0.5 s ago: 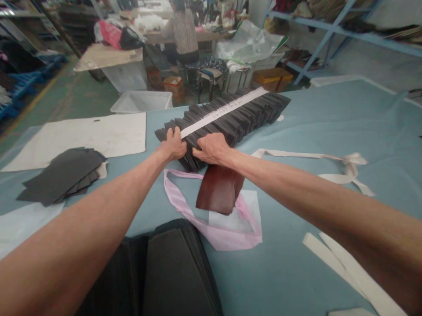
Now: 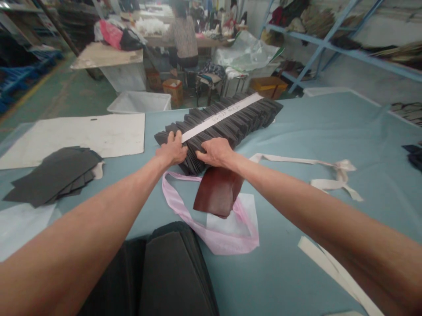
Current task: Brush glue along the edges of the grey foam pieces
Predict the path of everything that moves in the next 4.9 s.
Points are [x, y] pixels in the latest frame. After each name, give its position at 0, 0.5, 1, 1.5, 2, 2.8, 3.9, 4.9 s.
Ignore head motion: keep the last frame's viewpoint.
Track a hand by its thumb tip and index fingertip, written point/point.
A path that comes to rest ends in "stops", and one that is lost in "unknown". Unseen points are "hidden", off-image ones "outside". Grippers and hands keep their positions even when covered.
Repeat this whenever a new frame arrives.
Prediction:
right hand: [198, 151]/[207, 152] [195, 153]/[203, 152] [197, 153]/[202, 153] [194, 155]/[201, 157] [190, 153]/[199, 153] [191, 166]/[200, 166] [203, 166]/[210, 156] [207, 152]/[212, 157]

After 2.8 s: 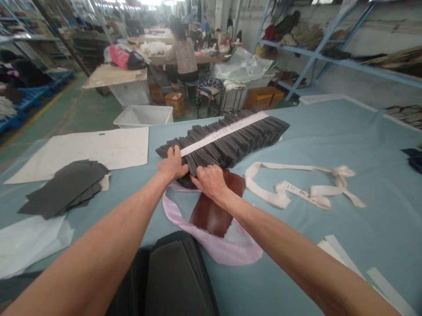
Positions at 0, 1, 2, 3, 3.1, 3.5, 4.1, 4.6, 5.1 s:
right hand: [192, 176]/[201, 176] [203, 175]/[210, 166] [207, 163]/[212, 167] [205, 168]/[214, 170] [205, 167]/[214, 170] [206, 168]/[211, 168] [207, 167]/[213, 168] [204, 168]/[212, 168] [204, 168]/[212, 170]

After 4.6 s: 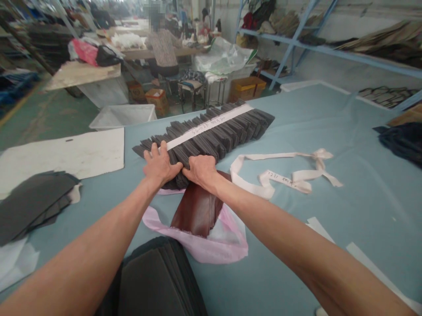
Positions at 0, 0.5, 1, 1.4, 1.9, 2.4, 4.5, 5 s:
long bundle of grey foam pieces with white strap: [207, 133] [205, 137] [205, 138] [201, 141] [203, 138] [207, 138] [209, 141] [210, 142]
right hand: [183, 167]/[193, 167] [182, 167]/[192, 168] [185, 171]/[194, 172] [181, 174]/[190, 175] [182, 174]/[183, 173] [178, 173]/[188, 174] [179, 172]/[186, 171] [182, 176]/[188, 174]

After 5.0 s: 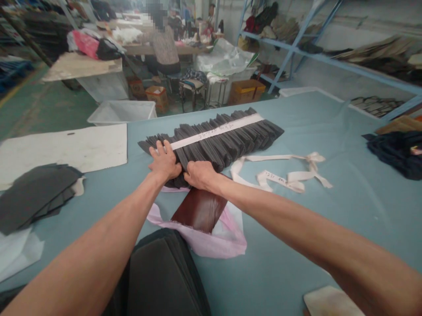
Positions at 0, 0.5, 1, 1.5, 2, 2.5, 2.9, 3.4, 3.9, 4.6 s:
long bundle of grey foam pieces with white strap: [212, 140] [213, 142] [216, 143] [217, 142] [218, 145] [217, 144] [211, 141] [214, 144] [216, 140] [229, 145]
right hand: [186, 172]/[191, 170] [187, 171]/[194, 172] [189, 173]/[197, 173] [190, 169]/[198, 177] [188, 177]/[196, 185] [180, 178]/[185, 176] [184, 169]/[188, 170] [185, 171]/[191, 173] [189, 166]/[196, 175] [192, 174]/[198, 177]

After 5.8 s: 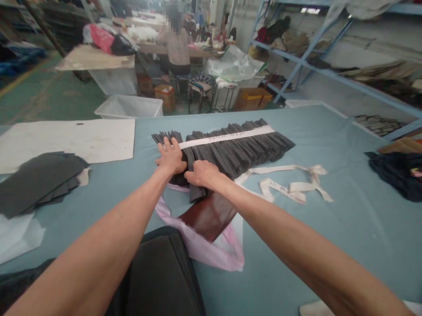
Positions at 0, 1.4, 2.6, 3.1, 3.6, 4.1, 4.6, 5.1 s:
long bundle of grey foam pieces with white strap: [224, 147] [220, 142] stops
small stack of grey foam pieces: [196, 174] [202, 177] outside outside stops
small stack of grey foam pieces: hidden hidden [204, 169] [204, 169] [204, 169] [204, 169] [199, 164] [206, 182]
right hand: [189, 176]/[193, 173] [194, 165]/[198, 162] outside [246, 311]/[246, 297] [242, 278]/[245, 261] [209, 186]/[217, 184] [198, 175]/[207, 170] [207, 178]/[209, 177]

